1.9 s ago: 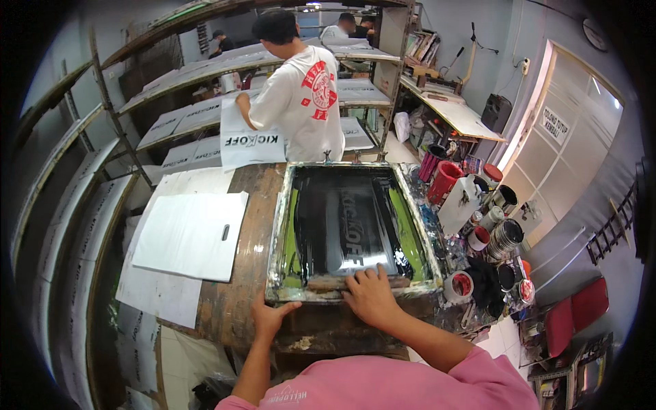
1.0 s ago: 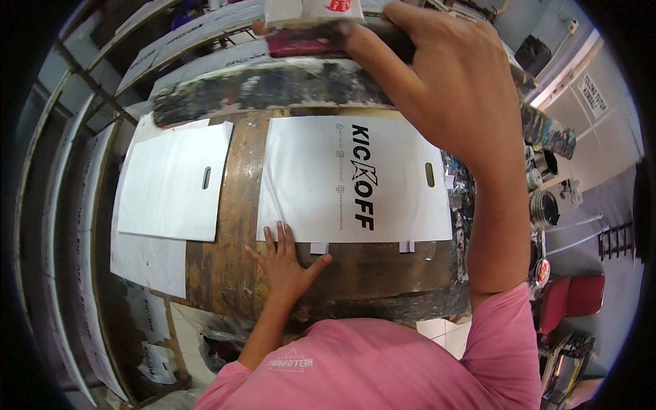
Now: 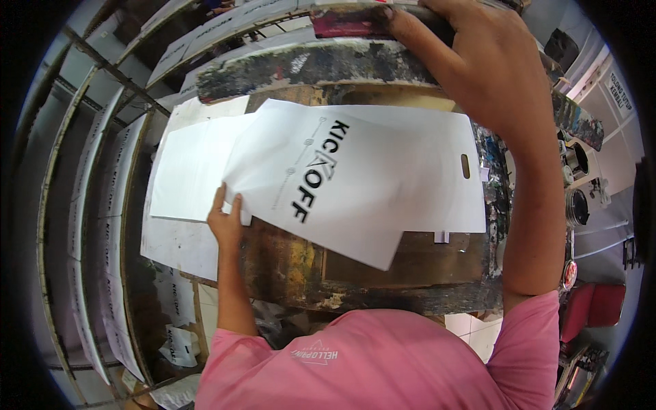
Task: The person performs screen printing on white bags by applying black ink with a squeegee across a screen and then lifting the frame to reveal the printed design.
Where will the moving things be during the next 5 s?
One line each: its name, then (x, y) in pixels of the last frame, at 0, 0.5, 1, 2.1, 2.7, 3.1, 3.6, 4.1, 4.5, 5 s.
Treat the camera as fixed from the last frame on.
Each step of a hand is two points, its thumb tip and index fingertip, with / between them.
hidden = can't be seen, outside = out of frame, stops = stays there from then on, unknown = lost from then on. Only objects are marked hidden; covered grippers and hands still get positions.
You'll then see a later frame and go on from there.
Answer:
ink-stained screen printing frame: (359, 64) (373, 91) (399, 168) (389, 162) (409, 156) (407, 102) (419, 84) (416, 91) (413, 68) (428, 76)
wooden squeegee: (395, 20) (412, 56) (399, 246) (394, 141) (422, 159) (420, 57) (427, 43) (435, 52) (414, 30) (426, 33)
white plastic bag: (318, 179) (234, 202) (222, 104) (222, 104) (222, 104) (222, 104) hidden hidden hidden hidden
white plastic bag: (436, 174) (436, 174) (436, 174) (436, 174) (436, 174) (402, 175) (415, 173) (425, 176) (263, 178) (282, 185)
white plastic bag: hidden hidden hidden hidden hidden hidden hidden (420, 238) (420, 238) (421, 180)
left hand: (238, 195)/(223, 184) (219, 170)/(185, 148) (330, 262)/(303, 234) (335, 266)/(299, 228) (298, 212)/(238, 177) (351, 240)/(316, 205) (358, 242)/(319, 208) (279, 181)/(266, 170) (182, 209)/(169, 203) (408, 195)/(385, 155)
right hand: (398, 11)/(443, 48) (405, 60)/(431, 15) (386, 259)/(390, 236) (386, 145)/(395, 140) (415, 170)/(431, 141) (423, 45)/(457, 70) (421, 20)/(456, 65) (438, 30)/(460, 60) (429, 10)/(468, 61) (444, 10)/(474, 59)

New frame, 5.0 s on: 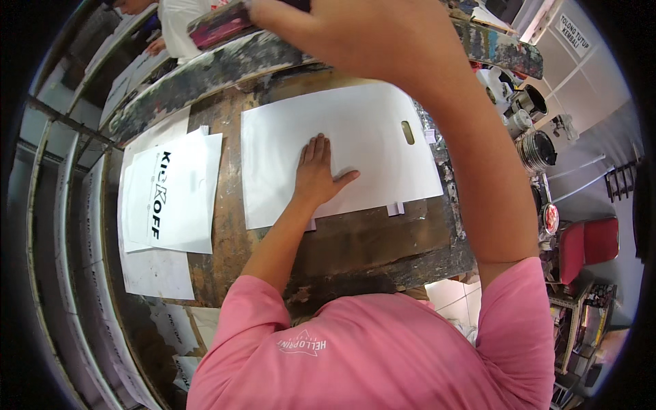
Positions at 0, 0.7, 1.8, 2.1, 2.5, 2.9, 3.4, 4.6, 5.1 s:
ink-stained screen printing frame: (282, 51) (275, 45) (331, 144) (333, 149) (336, 151) (337, 147) (314, 135) (249, 75) (268, 87)
wooden squeegee: (266, 12) (261, 7) (323, 72) (319, 76) (335, 139) (352, 214) (323, 149) (238, 38) (279, 42)
white plastic bag: (340, 154) (341, 150) hidden hidden hidden hidden (295, 221) (312, 160) (201, 209)
left hand: (355, 172)/(324, 138) (349, 179)/(328, 146) (296, 263)/(263, 237) (297, 270)/(262, 245) (292, 263)/(261, 243) (290, 253)/(261, 235) (248, 217)/(201, 195) (219, 199)/(202, 186) (156, 214)/(130, 207)
right hand: outside/(337, 15) outside/(314, 11) (316, 78)/(310, 69) (307, 84)/(314, 74) (320, 152)/(324, 137) (335, 228)/(342, 211) (306, 171)/(321, 141) (220, 22)/(299, 37) (256, 50)/(287, 2)

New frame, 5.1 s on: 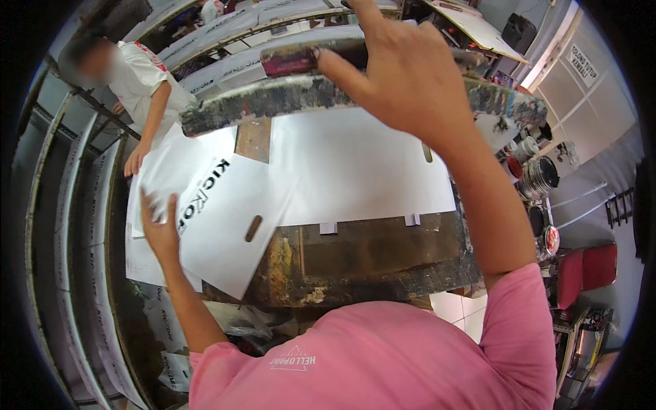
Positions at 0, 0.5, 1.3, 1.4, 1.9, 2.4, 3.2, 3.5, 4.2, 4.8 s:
ink-stained screen printing frame: (333, 92) (360, 157) (353, 159) (352, 157) (342, 159) (314, 98) (310, 58) (332, 76) (339, 72) (359, 162)
wooden squeegee: (348, 56) (368, 234) (352, 105) (349, 101) (369, 214) (362, 53) (338, 16) (340, 40) (325, 44) (359, 128)
white plastic bag: (223, 205) (146, 176) (146, 176) (146, 176) (146, 176) hidden hidden hidden hidden hidden
white plastic bag: (359, 169) hidden hidden hidden hidden (345, 172) (346, 161) (345, 162) (207, 200) (200, 198)
left hand: (177, 202)/(150, 191) (311, 261)/(276, 231) (316, 272)/(280, 242) (315, 269)/(277, 238) (306, 244)/(259, 215) (341, 239)/(298, 209) (337, 201)/(305, 177) (264, 195)/(250, 182) (177, 210)/(148, 196) (309, 265)/(271, 232)
right hand: (330, 58)/(357, 24) (360, 246)/(361, 228) (339, 114)/(345, 104) (338, 112)/(348, 105) (372, 225)/(372, 200) (355, 63)/(384, 53) (334, 10)/(369, 28) (331, 32)/(364, 28) (330, 31)/(367, 33) (355, 136)/(347, 123)

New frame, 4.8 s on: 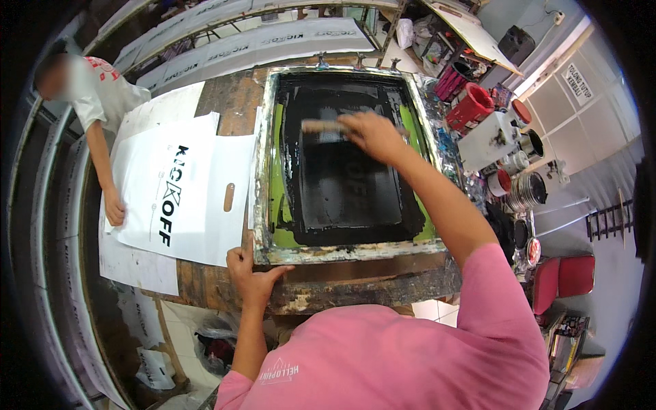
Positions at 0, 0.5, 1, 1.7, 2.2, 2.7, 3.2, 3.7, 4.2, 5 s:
ink-stained screen printing frame: (348, 164) (343, 167) (348, 165) (352, 156) (353, 65) (366, 44) (348, 58) (348, 149) (342, 157) (339, 151)
wooden squeegee: (351, 127) (342, 102) (356, 209) (370, 164) (325, 31) (354, 8) (370, 17) (367, 195) (352, 215) (358, 210)
white plastic bag: (363, 185) (363, 185) (363, 185) (363, 185) (347, 166) (348, 154) (211, 205) (165, 221) stops
left hand: (291, 270)/(251, 234) (289, 280)/(255, 256) (285, 271)/(255, 248) (265, 230)/(207, 196) (316, 246)/(270, 212) (261, 184)/(242, 171) (141, 237)/(127, 231) (284, 242)/(235, 195) (294, 273)/(262, 247) (297, 265)/(255, 233)
right hand: (346, 136)/(339, 121) (328, 109)/(334, 98) (343, 222)/(344, 201) (356, 179)/(371, 153) (360, 17)/(397, 45) outside/(408, 50) (359, 21)/(386, 9) (361, 212)/(366, 170) (345, 231)/(341, 205) (351, 216)/(355, 200)

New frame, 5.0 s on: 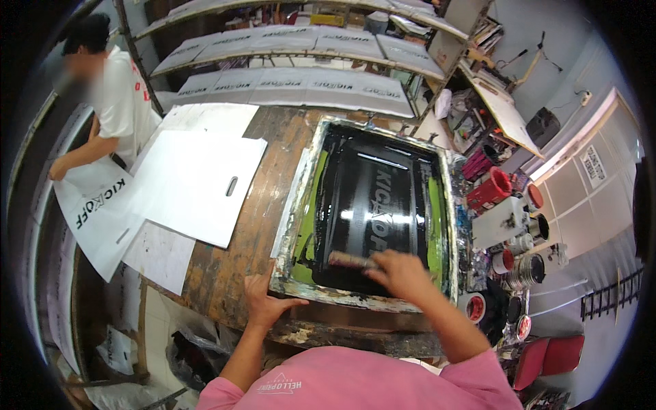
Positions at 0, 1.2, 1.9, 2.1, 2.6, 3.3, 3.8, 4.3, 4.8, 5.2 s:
ink-stained screen printing frame: (369, 210) (382, 125) (413, 159) (407, 165) (412, 179) (366, 216) (371, 214) (375, 215) (401, 191) (404, 147)
wooden squeegee: (374, 265) (445, 104) (441, 133) (441, 144) (434, 177) (381, 160) (372, 203) (371, 278) (416, 207) (432, 129)
white plastic bag: hidden (362, 220) (317, 232) (256, 234) (195, 203) (202, 204) stops
white plastic bag: hidden hidden (393, 252) (393, 252) (393, 252) (393, 252) (393, 252) (393, 252) (393, 252) (369, 223)
left hand: (305, 302)/(274, 263) (332, 288)/(293, 248) (227, 231)/(216, 214) (177, 218)/(166, 205) (261, 227)/(230, 167) (302, 307)/(277, 268) (301, 308)/(274, 271) (302, 300)/(280, 268) (322, 264)/(277, 217) (334, 294)/(297, 252)
right hand: (367, 270)/(373, 256) (450, 111)/(463, 104) (436, 135)/(453, 123) (429, 146)/(448, 134) (413, 180)/(444, 144) (377, 167)/(372, 152) (358, 212)/(364, 195) (353, 289)/(364, 274) (399, 215)/(415, 197) (427, 131)/(446, 129)

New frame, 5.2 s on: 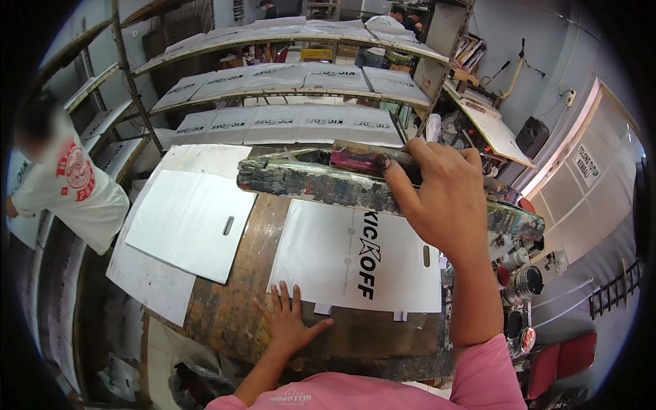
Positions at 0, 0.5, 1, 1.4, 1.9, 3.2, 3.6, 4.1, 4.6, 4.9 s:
ink-stained screen printing frame: (374, 187) (375, 183) (375, 203) (364, 203) (364, 253) (366, 253) (385, 236) (373, 179) (384, 181) (375, 193)
wooden squeegee: (400, 166) (394, 155) (395, 178) (398, 183) (360, 321) (372, 314) (400, 215) (400, 151) (406, 149) (410, 164)
white plastic bag: (357, 256) (380, 237) (280, 268) (197, 257) (55, 308) (55, 308) (55, 308) (55, 308) hidden hidden
white plastic bag: hidden (387, 277) (387, 277) (387, 277) (387, 277) (387, 277) (387, 277) (368, 248) (362, 243) (261, 252)
left hand: (330, 324)/(293, 286) (315, 262)/(303, 245) (193, 260)/(184, 249) (173, 225)/(143, 203) (298, 330)/(275, 298) (297, 324)/(270, 291) (309, 290)/(271, 250) (326, 314)/(290, 277) (257, 265)/(242, 250) (177, 259)/(167, 247)
right hand: (394, 169)/(415, 164) (392, 166)/(416, 158) (391, 183)/(412, 174) (388, 186)/(415, 159) (349, 329)/(356, 315) (358, 320)/(368, 305) (386, 220)/(410, 210) (406, 138)/(427, 161) (396, 144)/(419, 127) (402, 167)/(424, 158)

